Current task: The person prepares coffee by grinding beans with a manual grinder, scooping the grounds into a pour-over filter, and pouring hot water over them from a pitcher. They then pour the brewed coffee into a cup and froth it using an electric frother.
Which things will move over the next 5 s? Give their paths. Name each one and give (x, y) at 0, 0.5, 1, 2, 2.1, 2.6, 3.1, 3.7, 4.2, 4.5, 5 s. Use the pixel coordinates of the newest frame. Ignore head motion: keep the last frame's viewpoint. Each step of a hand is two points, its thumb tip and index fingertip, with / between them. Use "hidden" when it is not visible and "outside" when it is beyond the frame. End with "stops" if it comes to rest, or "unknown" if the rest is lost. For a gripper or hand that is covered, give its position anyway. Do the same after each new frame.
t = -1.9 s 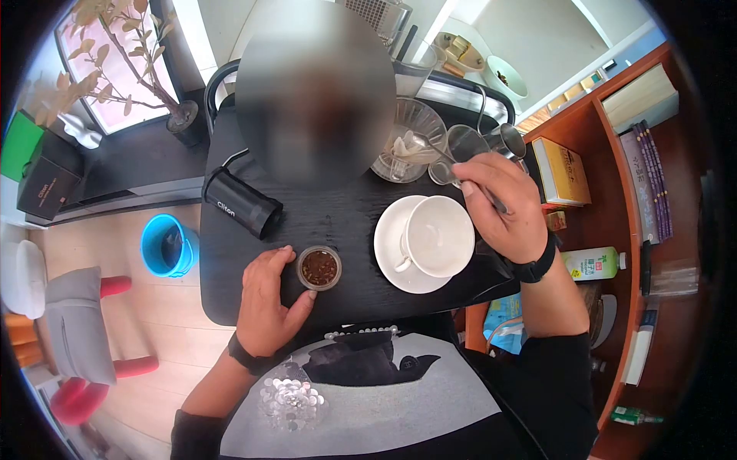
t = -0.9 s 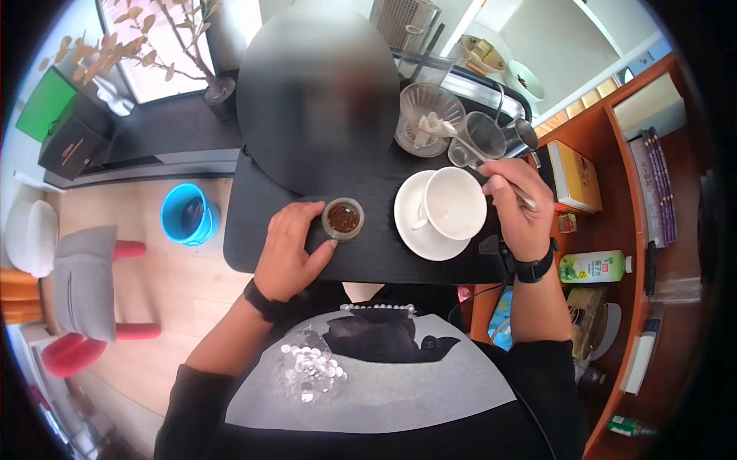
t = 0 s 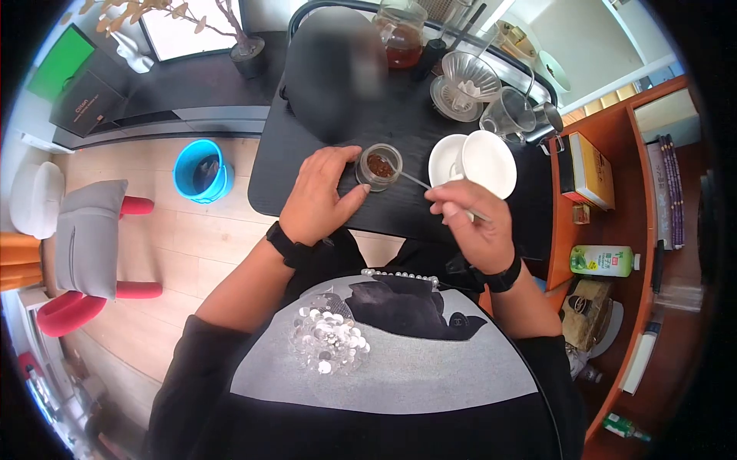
long metal spoon: (431, 189) (443, 179) (424, 137) (414, 132) stops
small glass grounds jar: (379, 167) (379, 167) (379, 167) (379, 167) (379, 167) (378, 168) (385, 181) (421, 218) (421, 193) (411, 184) (421, 183)
black manual coffee grinder: (319, 103) (319, 103) (319, 103) (319, 103) (324, 104) (311, 120) (323, 154) (350, 195) (341, 181) (348, 175) (361, 170)
left hand: (359, 188)/(357, 153) (361, 188)/(360, 152) (359, 186)/(359, 152) (311, 64)/(281, 62) (324, 66)/(291, 67) (302, 88)/(295, 86) (294, 123)/(278, 96) (300, 161)/(282, 117) (284, 152)/(269, 110) (298, 155)/(274, 110) (311, 143)/(288, 101)
right hand: (447, 208)/(438, 196) (456, 214)/(453, 201) (424, 168)/(424, 157) (378, 199)/(404, 140) (372, 195)/(398, 137) (368, 195)/(385, 148) (376, 206)/(393, 145) (419, 209)/(404, 174) (440, 202)/(415, 160) (437, 173)/(394, 158) (442, 183)/(421, 145)

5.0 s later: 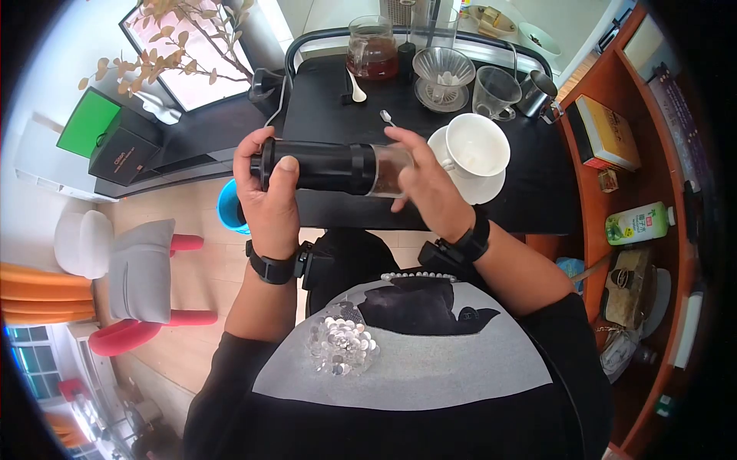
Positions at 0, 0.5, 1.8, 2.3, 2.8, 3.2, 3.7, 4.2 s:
small glass grounds jar: (391, 171) (409, 186) (323, 63) (329, 57) (330, 64) (329, 79) stops
black manual coffee grinder: (319, 167) (348, 166) (310, 45) (315, 41) (311, 50) (313, 64) (315, 62) (310, 61)
left hand: (286, 156)/(267, 130) (339, 182)/(310, 121) (318, 27)/(291, 28) (322, 23)/(298, 21) (317, 35)/(289, 35) (325, 41)/(293, 48) (332, 28)/(295, 51) (262, 60)/(264, 70)
right hand: (401, 165)/(390, 140) (417, 151)/(385, 166) (510, 235)/(492, 225) (506, 224)/(487, 219) (506, 225)/(487, 220) (506, 226)/(487, 220) (509, 226)/(487, 220) (526, 205)/(509, 201)

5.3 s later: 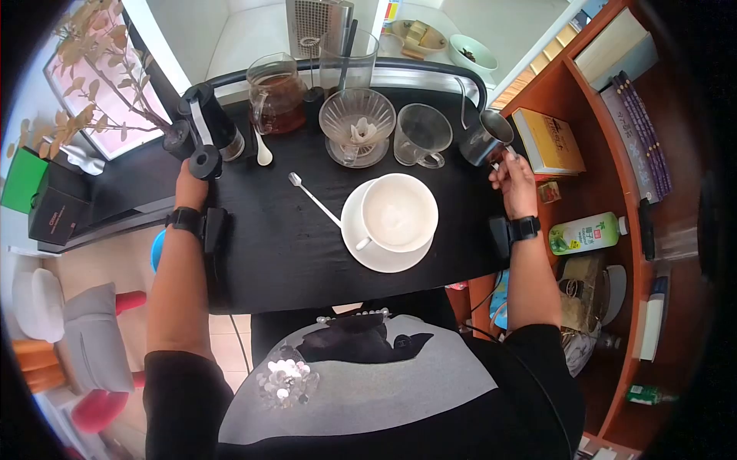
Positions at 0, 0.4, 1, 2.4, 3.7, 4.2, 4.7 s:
steel gooseneck pitcher: (486, 138) (515, 165) (469, 159) (464, 157) (542, 253) (545, 259) (540, 254)
clear ribbed pour-over dripper: (357, 124) (357, 124) (357, 124) (357, 124) (359, 100) (439, 100) (433, 103)
left hand: (202, 164)/(198, 158) (199, 161)/(200, 161) (201, 159)/(199, 160) (202, 160)/(198, 161) (352, 128)/(342, 139) (424, 118)/(408, 123) (410, 118)/(394, 125)
right hand: (511, 152)/(504, 165) (559, 179)/(549, 194) (530, 160)/(520, 178) (520, 155)/(521, 181) (567, 265)/(550, 272) (566, 271)/(552, 282) (561, 266)/(548, 279)

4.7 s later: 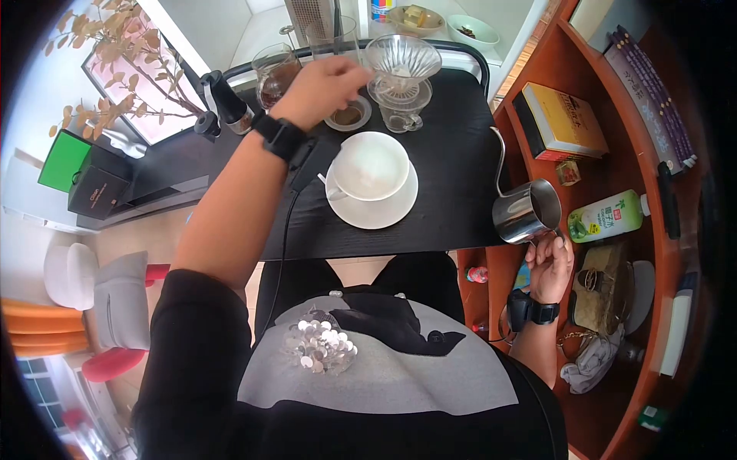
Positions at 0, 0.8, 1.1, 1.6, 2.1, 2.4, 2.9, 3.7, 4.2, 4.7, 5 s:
steel gooseneck pitcher: (526, 213) (520, 211) (515, 210) (517, 214) (524, 217) (521, 215) (522, 205) (521, 124) (496, 96) (493, 92) (491, 93)
round clear drip tray: (348, 114) (344, 113) (333, 95) (348, 42) (374, 23) (408, 23) (336, 48) (351, 108) stops
left hand: (369, 77)/(361, 88) (327, 118)/(323, 112) (312, 98)/(312, 96) (317, 32)/(317, 36) (364, 10)/outside (389, 29)/(396, 7) (305, 55)/(309, 44) (315, 129)/(310, 117) (248, 150)/(254, 146) unknown
right hand: (562, 237)/(549, 253) (556, 236)/(544, 251) (550, 235)/(539, 252) (554, 239)/(538, 249) (558, 242)/(546, 258) (556, 241)/(542, 254) (558, 229)/(547, 247) (575, 136)/(560, 149) (544, 93)/(548, 124) (540, 82)/(546, 116) (538, 82)/(547, 117)

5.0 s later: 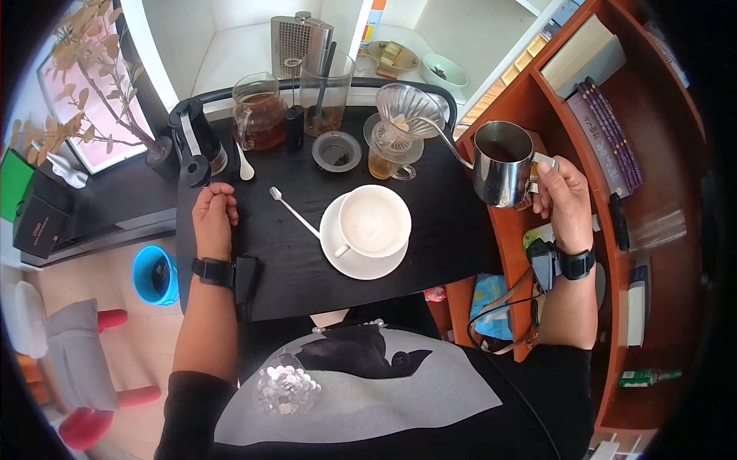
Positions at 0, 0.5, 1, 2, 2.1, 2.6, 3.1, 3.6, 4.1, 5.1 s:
left hand: (222, 192)/(230, 188) (222, 191)/(230, 187) (222, 191)/(230, 187) (222, 191)/(229, 187) (222, 190)/(230, 187) (220, 184)/(231, 187) (218, 184)/(228, 192) (218, 182)/(229, 199) (214, 180)/(228, 208) (204, 182)/(225, 204)
right hand: (544, 161)/(545, 187) (544, 160)/(541, 183) (542, 154)/(539, 176) (543, 156)/(538, 176) (542, 155)/(538, 177) (544, 153)/(547, 183) (544, 155)/(541, 178) (543, 154)/(542, 179) (543, 154)/(539, 174) (542, 152)/(538, 170)

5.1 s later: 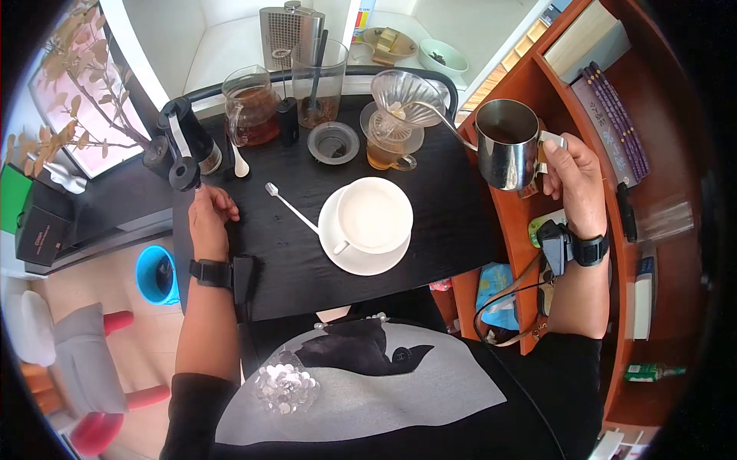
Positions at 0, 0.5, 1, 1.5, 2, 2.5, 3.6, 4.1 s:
steel gooseneck pitcher: (507, 144) (506, 143) (507, 142) (506, 142) (506, 141) (506, 141) (484, 170) (461, 169)
right hand: (550, 140)/(545, 160) (549, 138)/(543, 157) (548, 138)/(544, 158) (547, 139)/(543, 156) (547, 138)/(543, 157) (547, 138)/(542, 155) (526, 184)/(514, 204) (484, 183)/(476, 198)

